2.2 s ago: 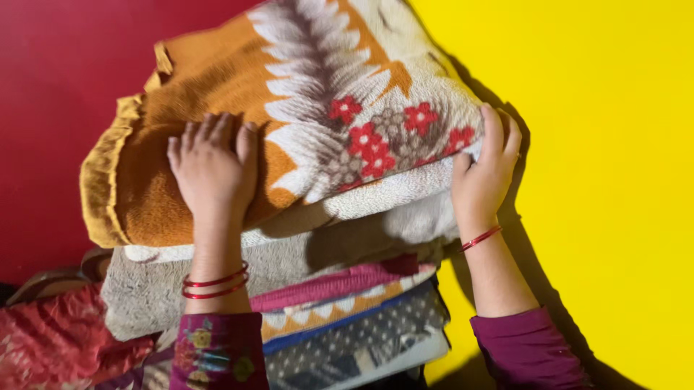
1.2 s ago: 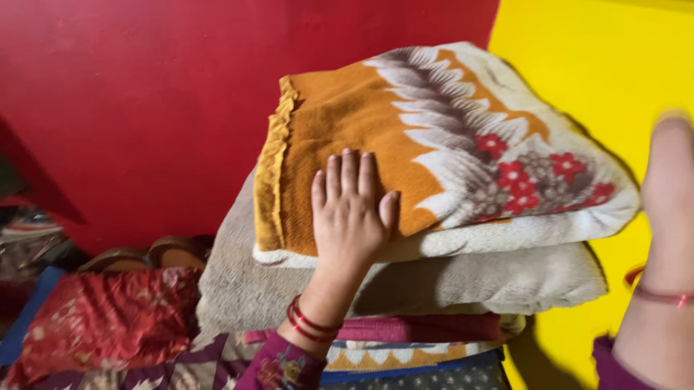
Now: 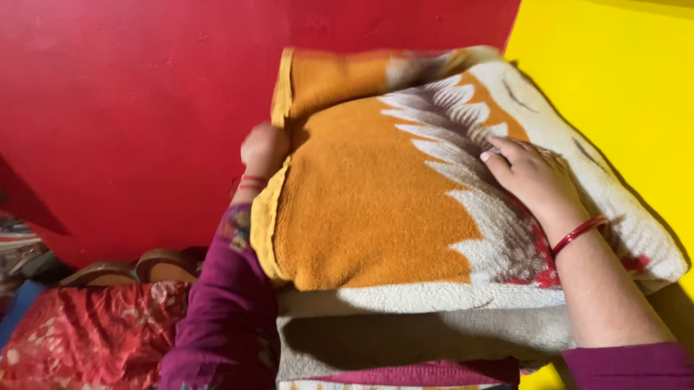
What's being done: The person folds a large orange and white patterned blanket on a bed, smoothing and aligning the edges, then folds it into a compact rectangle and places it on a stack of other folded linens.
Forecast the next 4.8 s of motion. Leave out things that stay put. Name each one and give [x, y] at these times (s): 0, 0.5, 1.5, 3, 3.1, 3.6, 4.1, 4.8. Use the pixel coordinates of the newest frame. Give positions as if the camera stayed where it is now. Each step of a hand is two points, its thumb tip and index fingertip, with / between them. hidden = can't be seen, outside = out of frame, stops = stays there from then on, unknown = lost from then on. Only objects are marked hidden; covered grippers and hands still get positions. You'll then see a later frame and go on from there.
orange and white floral blanket: [445, 184] [427, 177] [430, 165] [414, 156] [408, 164] [409, 178] [412, 161] [418, 155]
left hand: [291, 129]/[274, 137] [272, 78]/[249, 65] [255, 24]/[240, 22] [391, 98]/[352, 82] [392, 103]/[350, 88] [390, 100]/[362, 90] [415, 97]/[370, 78] [421, 94]/[395, 84]
right hand: [487, 157]/[491, 140] [476, 71]/[496, 53] [413, 100]/[433, 77] [441, 38]/outside [444, 4]/outside [441, 57]/[456, 47] [459, 39]/[486, 2] [516, 105]/[536, 84]

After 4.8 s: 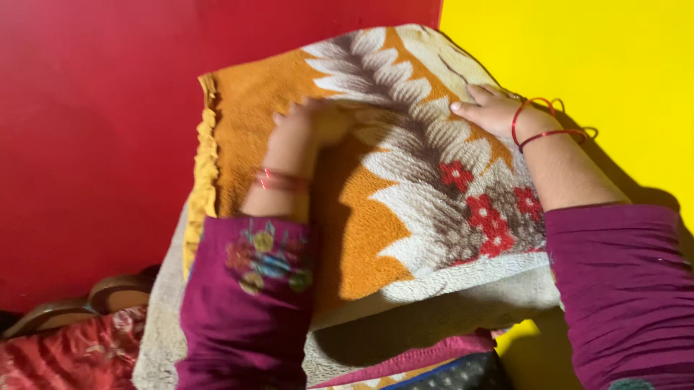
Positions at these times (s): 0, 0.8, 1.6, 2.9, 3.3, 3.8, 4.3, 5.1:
orange and white floral blanket: [374, 163] [403, 164] [422, 164] [411, 203] [410, 192] [391, 175] [374, 151] [412, 163]
left hand: [361, 107]/[340, 99] [275, 174]/[241, 152] [317, 320]/[284, 275] [209, 232]/[207, 232] [407, 206]/[367, 140] [393, 210]/[355, 163] [377, 175]/[337, 131] [265, 143]/[223, 123]
right hand: [455, 107]/[474, 85] [541, 165]/[575, 130] [448, 325]/[495, 278] [481, 263]/[522, 213] [494, 244]/[523, 195] [549, 211]/[564, 195] [413, 188]/[435, 144] [445, 214]/[470, 176]

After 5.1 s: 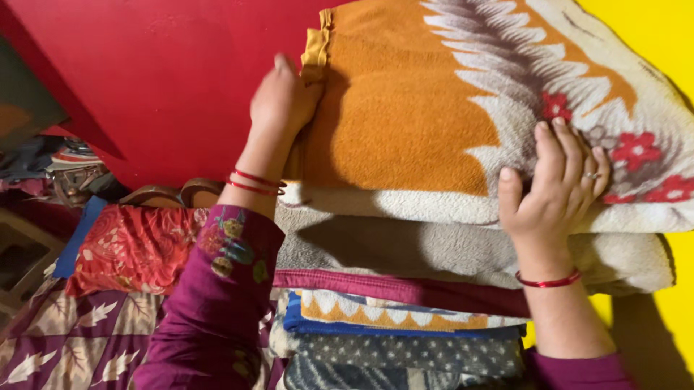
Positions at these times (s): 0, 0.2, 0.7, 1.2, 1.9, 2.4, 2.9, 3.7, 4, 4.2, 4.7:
orange and white floral blanket: [477, 114] [468, 118] [450, 160] [432, 115] [433, 125] [446, 124] [443, 135] [437, 135] [435, 135] [433, 129] [428, 119]
left hand: [322, 83]/[282, 58] [378, 51]/outside [413, 140]/[388, 130] [519, 8]/[479, 8] [308, 68]/[292, 50] [329, 40]/[306, 17] [446, 89]/[430, 67] [446, 82]/[423, 56] [433, 79]/[414, 54] [423, 81]/[403, 58] [400, 75]/[379, 73]
right hand: [508, 166]/[540, 131] [518, 117]/[548, 102] [543, 116]/[582, 87] [471, 58]/[477, 33] [452, 64]/[475, 46] [462, 63]/[482, 44] [448, 44]/[461, 29] [460, 32]/[482, 18] [487, 39]/[503, 19] [493, 56]/[516, 18] [448, 100]/[464, 78]

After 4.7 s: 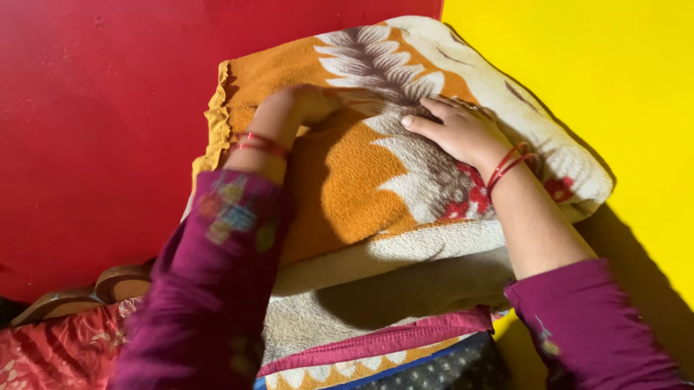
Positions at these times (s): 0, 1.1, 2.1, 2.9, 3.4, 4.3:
orange and white floral blanket: [390, 141] [453, 194] [504, 250] [470, 283] [481, 298] [418, 218]
left hand: [357, 96]/[338, 93] [342, 235]/[288, 168] [341, 382]/[320, 326] [343, 338]/[303, 267] [365, 352]/[306, 249] [293, 299]/[226, 219]
right hand: [406, 123]/[426, 98] [566, 196]/[574, 177] outside outside outside outside

